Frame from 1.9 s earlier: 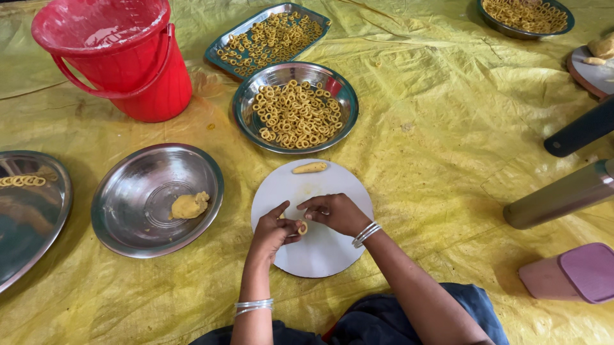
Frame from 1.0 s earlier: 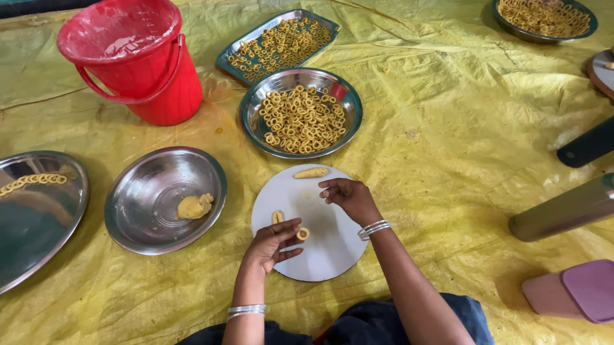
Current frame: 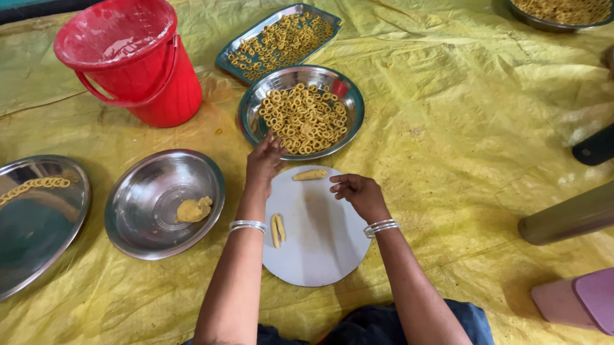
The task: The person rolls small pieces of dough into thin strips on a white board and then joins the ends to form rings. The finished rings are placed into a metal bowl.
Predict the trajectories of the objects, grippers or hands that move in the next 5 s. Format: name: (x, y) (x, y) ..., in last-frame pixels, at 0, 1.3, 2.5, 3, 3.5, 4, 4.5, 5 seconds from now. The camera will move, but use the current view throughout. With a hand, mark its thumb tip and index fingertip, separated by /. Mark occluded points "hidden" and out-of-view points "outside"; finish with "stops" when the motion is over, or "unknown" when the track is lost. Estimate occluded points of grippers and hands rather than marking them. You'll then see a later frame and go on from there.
long thin dough strip: (281, 228) hidden (302, 225) (330, 220) (312, 218) (312, 224) (313, 232) hidden
short dough strip: (274, 232) (289, 214) (299, 232) (290, 217) (273, 214) stops
left hand: (277, 151)/(277, 141) (334, 218)/(315, 190) (298, 220)/(300, 218) (281, 218)/(282, 214) (282, 223)/(292, 204) (352, 219)/(349, 187) (348, 267)/(340, 227) (361, 208)/(349, 178)
right hand: (342, 191)/(333, 182) (349, 188)/(338, 180) (308, 220)/(306, 213) (334, 221)/(333, 218) (316, 222)/(316, 214) (359, 168)/(359, 160) (376, 164)/(379, 151) (376, 166)/(379, 150)

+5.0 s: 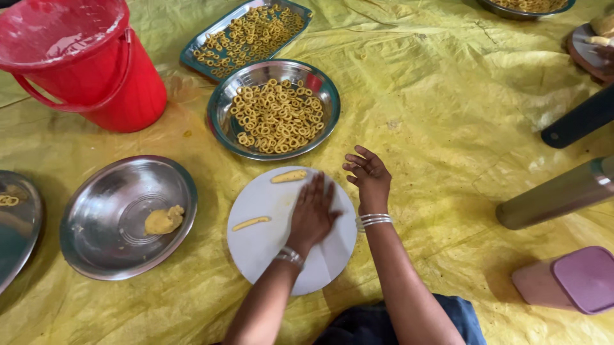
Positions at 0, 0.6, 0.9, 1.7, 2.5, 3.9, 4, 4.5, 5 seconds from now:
long thin dough strip: hidden hidden hidden (316, 246) (326, 239) (325, 249) (296, 221) (296, 221) hidden
left hand: (342, 212)/(329, 180) (346, 206)/(332, 174) (340, 255)/(326, 217) (334, 279)/(318, 235) (339, 257)/(322, 220) (256, 251)/(256, 245) (254, 251)/(257, 247) (253, 253)/(255, 247) (253, 254)/(255, 259)
right hand: (356, 168)/(358, 151) (354, 165)/(356, 149) (353, 166)/(355, 149) (352, 168)/(354, 151) (347, 170)/(348, 154) (278, 277)/(287, 235) (281, 243)/(299, 203) (279, 239)/(298, 199) (282, 232)/(300, 194)

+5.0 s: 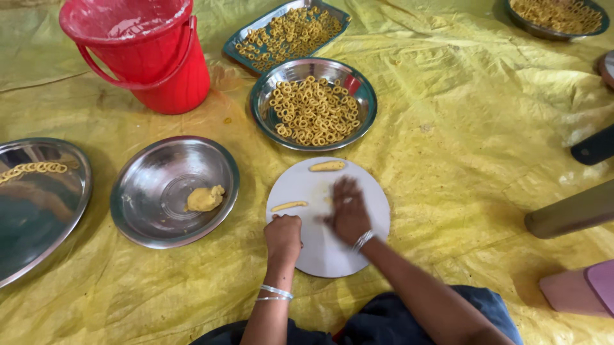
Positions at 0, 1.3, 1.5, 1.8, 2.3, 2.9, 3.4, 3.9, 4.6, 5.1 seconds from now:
long thin dough strip: hidden (331, 193) hidden hidden hidden hidden hidden (338, 215) (331, 206) (326, 199)
right hand: (320, 216)/(339, 180) (315, 222)/(331, 184) (311, 238)/(320, 197) (314, 231)/(325, 192) (321, 216)/(331, 182) (317, 235)/(322, 192) (321, 217)/(331, 183) (347, 203)/(354, 170) (311, 233)/(314, 195) (320, 218)/(323, 187)

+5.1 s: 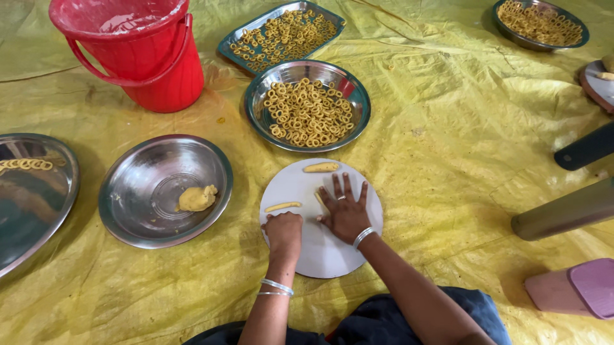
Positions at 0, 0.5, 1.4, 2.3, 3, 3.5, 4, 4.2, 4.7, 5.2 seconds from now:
long thin dough strip: (321, 201) hidden hidden hidden (356, 196) (335, 185) (332, 187) (327, 192) (334, 197) (337, 198)
left hand: (286, 227)/(289, 231) (288, 223)/(291, 229) (286, 223)/(290, 228) (291, 230)/(285, 226) (286, 227)/(286, 222) (283, 229)/(283, 222) (283, 229)/(281, 221) (285, 228)/(286, 224) (286, 228)/(286, 223) (326, 223)/(317, 224)
right hand: (315, 219)/(319, 189) (315, 221)/(322, 189) (314, 216)/(328, 180) (304, 228)/(314, 187) (362, 179)/(381, 161) (324, 207)/(334, 185) (325, 203)/(321, 188) (326, 197)/(326, 191) (367, 202)/(371, 193) (363, 203)/(361, 194)

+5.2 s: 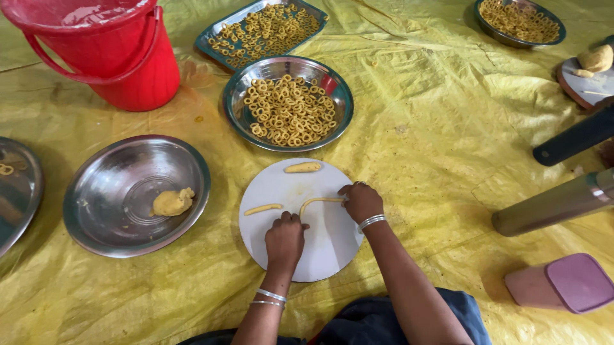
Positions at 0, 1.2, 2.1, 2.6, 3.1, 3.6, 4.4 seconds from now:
long thin dough strip: (318, 199) (325, 202) (299, 206) (294, 206) (304, 203) (307, 210) (305, 211)
left hand: (306, 225)/(296, 227) (308, 215)/(301, 215) (277, 241)/(247, 206) (271, 258)/(247, 211) (268, 253)/(247, 207) (270, 254)/(245, 207) (272, 257)/(246, 208)
right hand: (343, 204)/(342, 194) (347, 207)/(343, 195) (296, 240)/(308, 198) (289, 235)/(307, 196) (302, 226)/(323, 188) (326, 186)/(336, 175) (300, 227)/(326, 191)

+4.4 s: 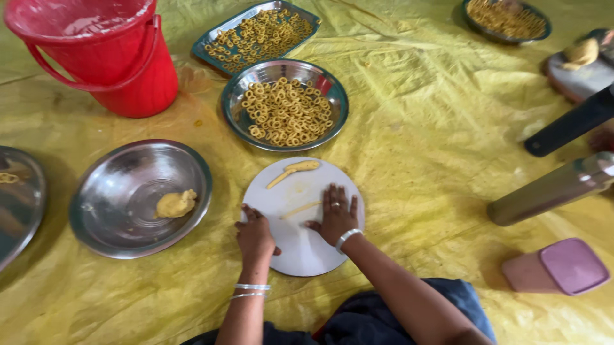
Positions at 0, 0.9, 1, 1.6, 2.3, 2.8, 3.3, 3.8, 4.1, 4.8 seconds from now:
left hand: (276, 255)/(249, 208) (275, 253)/(250, 208) (273, 257)/(248, 211) (275, 254)/(251, 209) (275, 254)/(245, 207) (273, 254)/(248, 209) (261, 257)/(244, 204) (259, 253)/(246, 206) (260, 254)/(244, 205) (245, 233)/(239, 202)
right hand: (302, 224)/(326, 188) (296, 217)/(323, 183) (297, 214)/(325, 179) (296, 247)/(320, 210) (306, 241)/(324, 206) (301, 241)/(320, 203) (284, 248)/(297, 205) (276, 250)/(292, 209) (276, 268)/(293, 223) (271, 242)/(284, 199)

